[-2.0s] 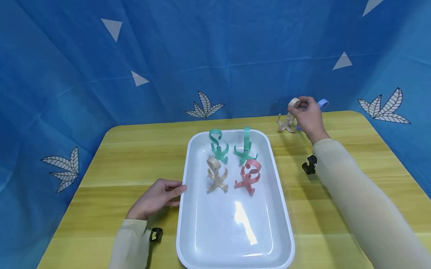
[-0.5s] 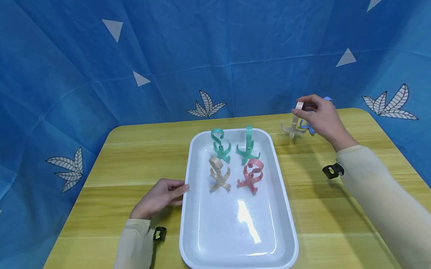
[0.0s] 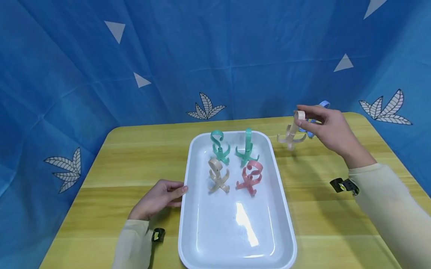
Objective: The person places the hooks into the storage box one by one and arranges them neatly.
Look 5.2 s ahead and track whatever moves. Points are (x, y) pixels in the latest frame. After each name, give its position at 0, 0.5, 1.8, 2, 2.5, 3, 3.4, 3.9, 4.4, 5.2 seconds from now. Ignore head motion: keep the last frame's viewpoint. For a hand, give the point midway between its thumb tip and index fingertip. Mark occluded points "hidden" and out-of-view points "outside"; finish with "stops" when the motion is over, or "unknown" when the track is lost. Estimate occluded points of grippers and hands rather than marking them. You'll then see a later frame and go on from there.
beige plastic hook: (293, 132) (300, 140) (281, 194) (268, 202) (241, 207) (223, 207) (221, 205) stops
right hand: (297, 114) (304, 125) (285, 184) (271, 193) (240, 200) (221, 201) (219, 200) (222, 188) (234, 182) (253, 176)

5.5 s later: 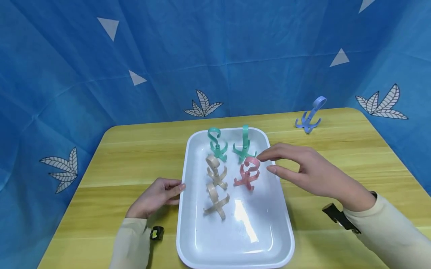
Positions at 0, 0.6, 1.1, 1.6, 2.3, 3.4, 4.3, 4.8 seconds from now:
blue plastic hook: (310, 116) (310, 116) (310, 116) (310, 116) (312, 116) (313, 120) (313, 122) (309, 130)
right hand: (265, 164) (298, 133) (312, 121) (324, 109) (328, 99) (318, 102) (318, 103) (316, 111)

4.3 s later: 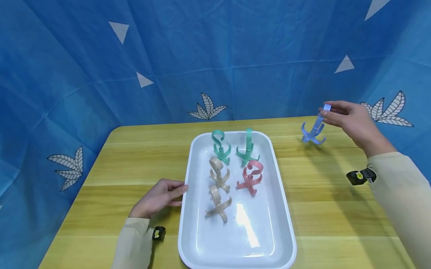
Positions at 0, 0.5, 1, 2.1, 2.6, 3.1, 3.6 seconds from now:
blue plastic hook: (317, 126) (313, 134) (310, 152) (315, 174) (303, 186) (287, 193) (266, 202)
right hand: (322, 108) (320, 116) (315, 134) (319, 156) (309, 172) (293, 184) (269, 193)

